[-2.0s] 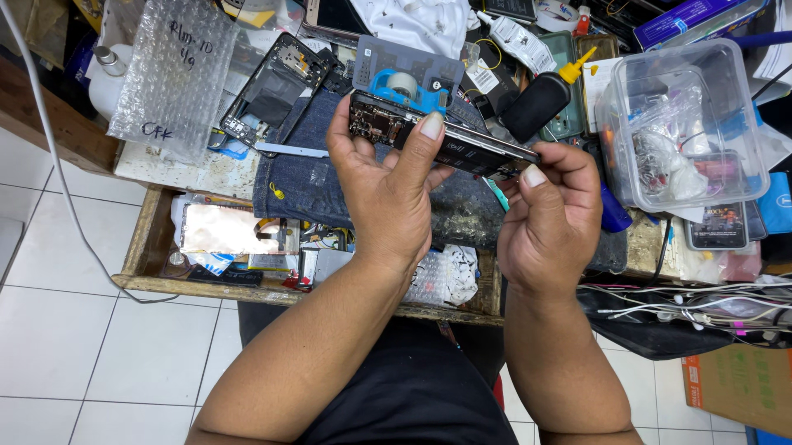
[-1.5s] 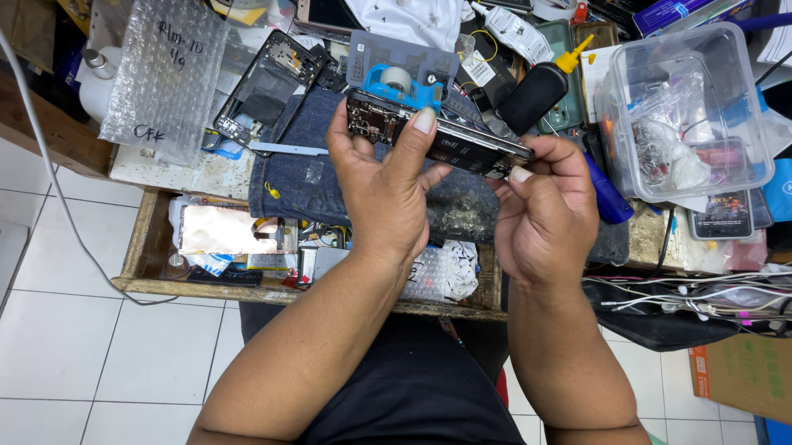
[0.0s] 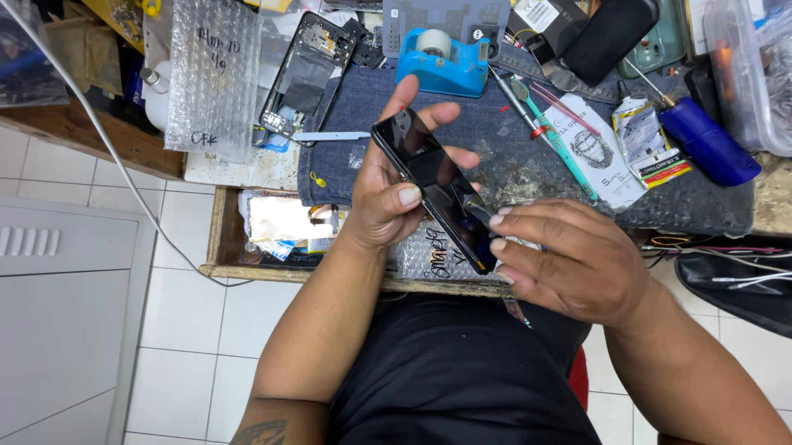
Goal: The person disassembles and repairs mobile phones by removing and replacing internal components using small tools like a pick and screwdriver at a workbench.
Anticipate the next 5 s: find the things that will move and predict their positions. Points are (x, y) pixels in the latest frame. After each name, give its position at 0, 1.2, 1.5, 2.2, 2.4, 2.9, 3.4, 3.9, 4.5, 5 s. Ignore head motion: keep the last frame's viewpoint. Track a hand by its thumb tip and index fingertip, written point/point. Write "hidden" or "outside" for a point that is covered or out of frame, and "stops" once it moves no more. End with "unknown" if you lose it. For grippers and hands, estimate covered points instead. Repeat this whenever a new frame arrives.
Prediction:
black smartphone with exposed battery and boards: (436, 189) (447, 195) (448, 193) (451, 197) (447, 197) (445, 201) (446, 200) (449, 206) (446, 209) (445, 203)
left hand: (413, 189)/(414, 79) (417, 199)/(424, 80) (419, 200)/(427, 78) (423, 201)/(433, 82) (419, 207)/(432, 82) (415, 216)/(435, 79) (417, 218)/(436, 82) (422, 222)/(447, 85) (421, 229)/(448, 93) (427, 217)/(437, 94)
right hand: (498, 274)/(500, 243) (494, 274)/(502, 274) (491, 273)/(501, 275) (493, 276)/(489, 276) (486, 287)/(485, 287) (488, 302)/(493, 296) (483, 297)/(483, 294) (483, 300)/(486, 302) (478, 310)/(479, 304) (487, 302)/(489, 291)

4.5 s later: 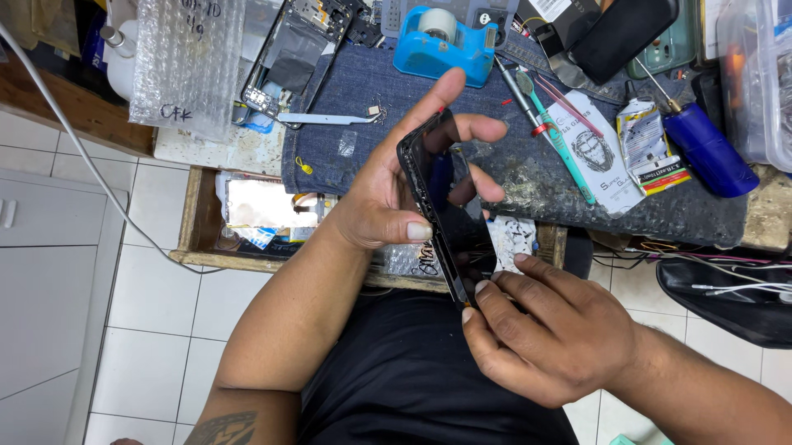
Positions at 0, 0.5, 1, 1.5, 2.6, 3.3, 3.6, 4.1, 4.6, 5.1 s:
black smartphone with exposed battery and boards: (447, 208) (445, 200) (451, 190) (436, 201) (431, 179) (436, 177) (443, 181) (435, 172) (450, 185) (463, 191)
left hand: (421, 230)/(454, 79) (427, 216)/(441, 78) (439, 178)/(422, 74) (399, 210)/(431, 83) (395, 185)/(405, 70) (394, 161)/(422, 105) (410, 171)/(412, 100) (425, 204)/(370, 81) (450, 221)/(379, 89) (469, 238)/(386, 101)
right hand: (476, 315)/(478, 310) (483, 306)/(487, 295) (487, 269)/(495, 252) (457, 308)/(509, 212) (502, 247)/(511, 202) (484, 230)/(494, 222) (481, 247)/(516, 216) (479, 232)/(493, 213) (471, 238)/(492, 205) (476, 243)/(489, 221)

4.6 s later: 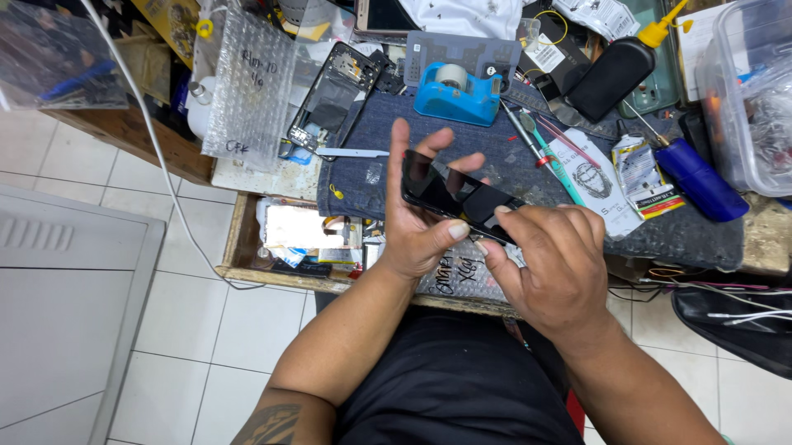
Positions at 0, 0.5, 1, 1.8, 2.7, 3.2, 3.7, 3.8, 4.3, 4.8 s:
black smartphone with exposed battery and boards: (464, 198) (475, 203) (481, 218) (485, 238) (496, 237) (491, 236) (489, 233) (492, 230) (483, 229) (478, 226)
left hand: (464, 227)/(404, 119) (481, 243)/(410, 129) (463, 243)/(441, 141) (462, 270)/(459, 246) (465, 273)/(464, 256) (459, 270)/(457, 262) (452, 273)/(452, 260) (458, 285)/(459, 263) (458, 274)/(456, 265) (452, 265)/(447, 254)
right hand: (483, 245)/(501, 215) (487, 249)/(498, 228) (507, 242)/(520, 230) (513, 251)/(525, 244) (502, 285)/(516, 275) (495, 288)/(503, 279) (484, 292)/(495, 283) (481, 287)/(492, 278) (483, 281)/(493, 250) (482, 266)/(490, 249)

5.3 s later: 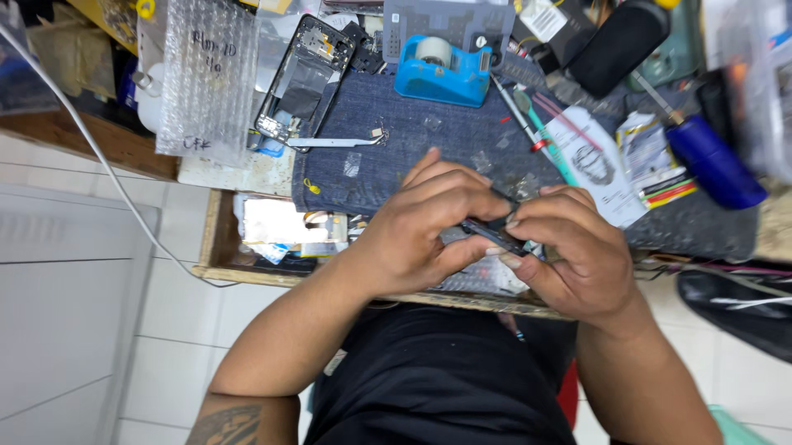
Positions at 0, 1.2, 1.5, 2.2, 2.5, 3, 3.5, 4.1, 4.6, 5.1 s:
black smartphone with exposed battery and boards: (495, 229) (506, 223) (531, 184) (513, 206) (512, 208) (504, 212) (505, 203) (485, 199) (486, 198) (479, 196)
left hand: (486, 253)/(497, 214) (484, 244)/(495, 198) (480, 205)/(485, 172) (473, 218)/(475, 206) (476, 224)/(482, 210) (470, 234)/(477, 202) (461, 221)/(463, 206) (456, 221)/(460, 192) (450, 218)/(451, 202) (459, 209)/(458, 192)
right hand: (504, 257)/(517, 228) (556, 230)/(564, 211) (602, 195)/(607, 175) (533, 234)/(546, 194) (521, 225)/(533, 204) (527, 228)/(541, 215) (540, 226)/(559, 218) (511, 224)/(508, 210) (516, 226)/(518, 209) (504, 218)/(504, 195)

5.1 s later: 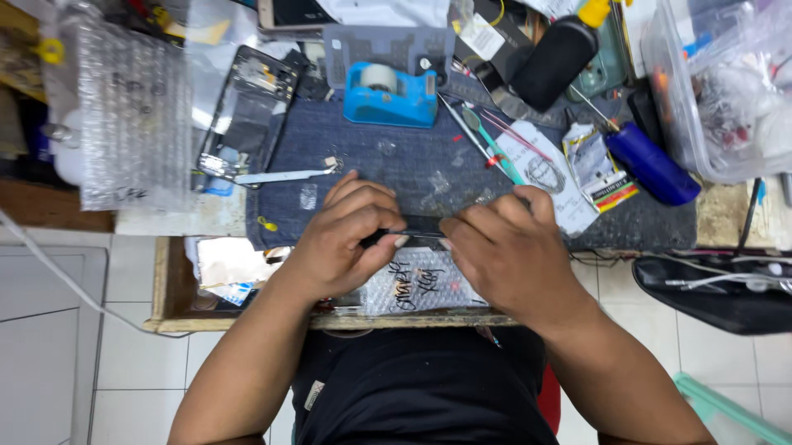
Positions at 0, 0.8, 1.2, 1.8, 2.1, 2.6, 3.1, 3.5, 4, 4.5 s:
black smartphone with exposed battery and boards: (423, 227) (638, 211) (592, 212) (607, 214) (563, 212) (460, 209) (432, 204) (427, 197) (431, 195) (419, 190)
small bubble wrap pouch with handwriting: (418, 281) (418, 281) (406, 267) (383, 294) (407, 214) (421, 216) (435, 218) stops
left hand: (405, 242)/(402, 226) (374, 266)/(380, 230) (374, 285)/(363, 248) (326, 331)/(334, 315) (369, 270)/(389, 244) (440, 264)/(434, 166) (411, 247)/(409, 164) (415, 246)/(413, 170) (434, 187)/(448, 158) (431, 174)/(457, 152)
right hand: (450, 246)/(447, 224) (658, 239)/(651, 223) (614, 235)/(600, 196) (628, 237)/(615, 187) (579, 235)/(570, 199) (466, 233)/(473, 203) (508, 256)/(498, 226) (530, 235)/(531, 220) (486, 180)/(478, 161) (497, 179)/(496, 162)

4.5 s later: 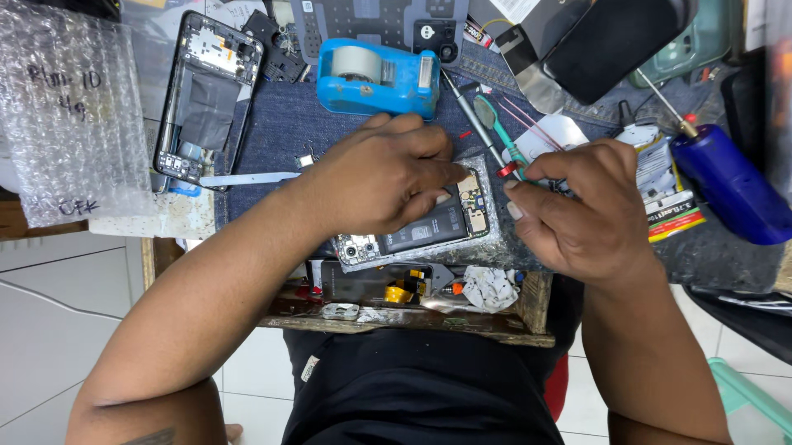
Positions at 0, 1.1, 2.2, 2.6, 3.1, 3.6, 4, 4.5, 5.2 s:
black smartphone with exposed battery and boards: (418, 225) (444, 207) (456, 206) (459, 206) (463, 206) (464, 213) (455, 210) (399, 218) (331, 220)
left hand: (433, 206)/(466, 179) (438, 193)/(482, 163) (452, 194)/(490, 161) (451, 192)/(489, 161) (455, 192)/(489, 161) (452, 200)/(492, 171) (449, 201)/(479, 171) (350, 165)/(361, 143) (329, 270)/(301, 222)
right hand: (517, 212)/(514, 195) (543, 200)/(546, 178) (538, 207)/(547, 187) (537, 209)/(546, 187) (539, 207)/(551, 184) (548, 212)/(557, 190) (541, 202)/(542, 186) (517, 189)/(514, 175) (374, 212)/(344, 201)

